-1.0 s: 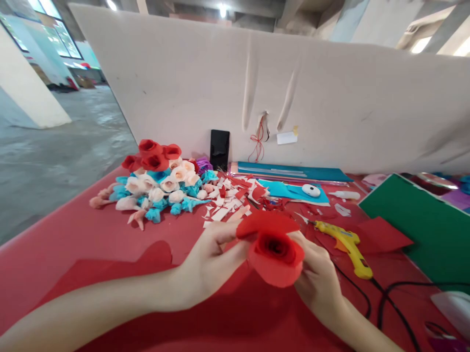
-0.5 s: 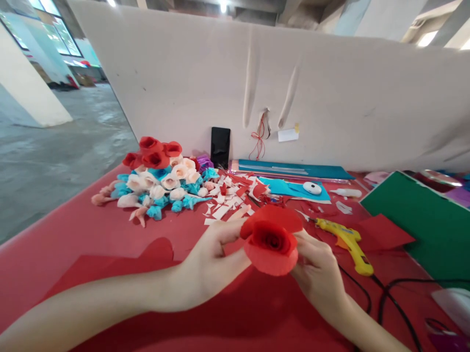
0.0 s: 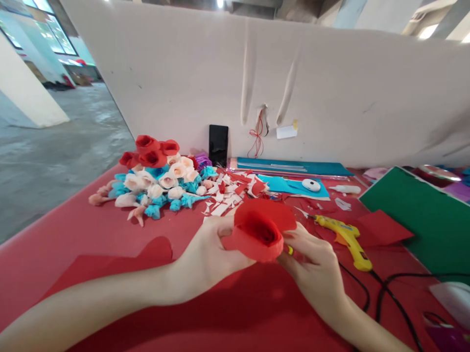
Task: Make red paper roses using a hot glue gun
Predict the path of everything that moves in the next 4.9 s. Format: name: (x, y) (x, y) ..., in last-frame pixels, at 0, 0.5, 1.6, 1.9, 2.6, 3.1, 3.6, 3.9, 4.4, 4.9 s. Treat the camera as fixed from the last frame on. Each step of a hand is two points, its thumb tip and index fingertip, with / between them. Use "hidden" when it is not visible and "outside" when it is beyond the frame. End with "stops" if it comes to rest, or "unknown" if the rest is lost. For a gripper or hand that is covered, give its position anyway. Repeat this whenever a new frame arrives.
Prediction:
red paper rose: (260, 232) (258, 217) (257, 238) (255, 239) (254, 232) (252, 225) (265, 215) (265, 233) (267, 251) (273, 250)
left hand: (268, 251)/(271, 244) (269, 234)/(273, 234) (274, 271)/(271, 257) (276, 273)/(272, 249) (273, 265)/(267, 238) (268, 251)/(268, 239) (265, 246)/(267, 199) (262, 251)/(269, 215) (256, 251)/(264, 234) (256, 250)/(262, 253)
right hand: (267, 244)/(266, 248) (267, 246)/(267, 227) (270, 263)/(263, 259) (268, 265)/(267, 261) (269, 250)/(258, 251) (270, 254)/(263, 234) (284, 244)/(274, 241) (286, 249)/(279, 251) (281, 262)/(285, 279) (286, 259)/(284, 271)

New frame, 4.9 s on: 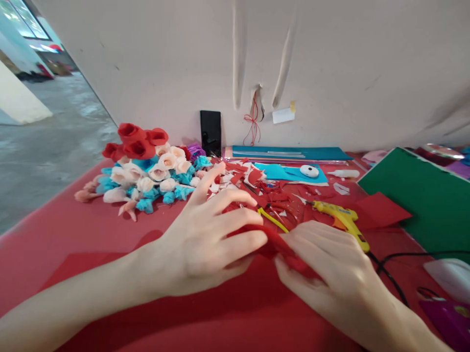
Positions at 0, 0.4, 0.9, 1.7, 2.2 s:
left hand: (250, 241)/(257, 244) (254, 242)/(259, 246) (249, 243)/(254, 257) (252, 244)/(269, 257) (250, 241)/(259, 247)
right hand: (283, 248)/(282, 260) (287, 250)/(280, 257) (293, 241)/(280, 245) (288, 236)/(280, 245) (343, 214)/(345, 211)

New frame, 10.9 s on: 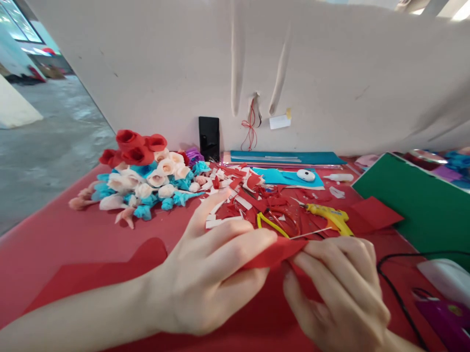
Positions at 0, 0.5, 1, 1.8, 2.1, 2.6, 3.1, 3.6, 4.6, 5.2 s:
red paper rose: (270, 254) (277, 249) (252, 234) (247, 212) (236, 191) (232, 182) (254, 212) (238, 193) (244, 231) (251, 236)
left hand: (258, 251)/(269, 261) (261, 264)/(277, 265) (253, 241)/(264, 250) (245, 216)/(249, 216) (231, 197)/(235, 197) (230, 192)/(232, 186) (248, 218)/(252, 217) (239, 204)/(240, 198) (249, 232)/(256, 234) (257, 244)/(258, 240)
right hand: (292, 255)/(291, 262) (294, 260)/(286, 259) (313, 242)/(292, 222) (307, 229)/(302, 236) (315, 214)/(314, 218) (285, 208)/(280, 196) (275, 226)/(273, 230) (293, 227)/(292, 237) (296, 225)/(288, 226) (299, 248)/(291, 252)

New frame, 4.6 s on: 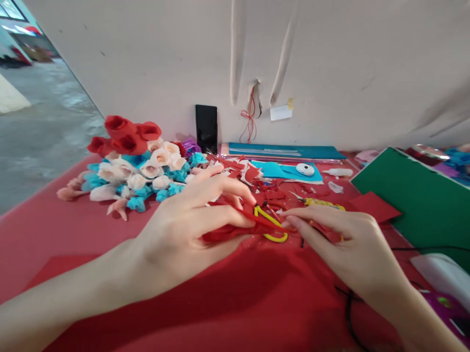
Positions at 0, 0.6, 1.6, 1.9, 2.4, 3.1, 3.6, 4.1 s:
red paper rose: (241, 224) (247, 229) (251, 228) (249, 218) (248, 206) (242, 197) (262, 235) (260, 236)
left hand: (246, 225)/(253, 227) (253, 237)/(255, 233) (253, 239)/(256, 237) (252, 227)/(252, 227) (243, 215)/(243, 213) (243, 208)/(243, 205) (255, 243)/(262, 240) (243, 244)/(263, 255)
right hand: (296, 218)/(287, 219) (299, 242)/(290, 246) (297, 241)/(291, 248) (313, 222)/(311, 228) (314, 188)/(313, 190) (304, 199)/(291, 183) (267, 253)/(254, 235) (265, 250)/(253, 233)

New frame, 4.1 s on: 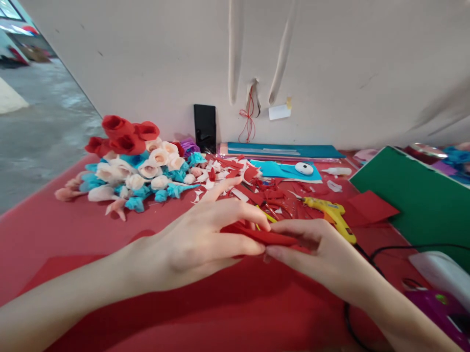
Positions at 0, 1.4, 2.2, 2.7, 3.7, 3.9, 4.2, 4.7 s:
red paper rose: (257, 236) (251, 208) (245, 217) (238, 196) (237, 180) stops
left hand: (240, 243)/(260, 254) (266, 240)/(257, 241) (271, 255)/(260, 229) (253, 219)/(247, 217) (248, 198)/(250, 193) (249, 200)/(249, 197) (250, 201)/(250, 197) (252, 205)/(250, 201)
right hand: (262, 249)/(251, 232) (273, 228)/(257, 235) (264, 250)/(261, 269) (266, 236)/(246, 243) (287, 209)/(284, 210) (287, 213)/(288, 212) (285, 212)/(287, 211) (283, 196)/(282, 205)

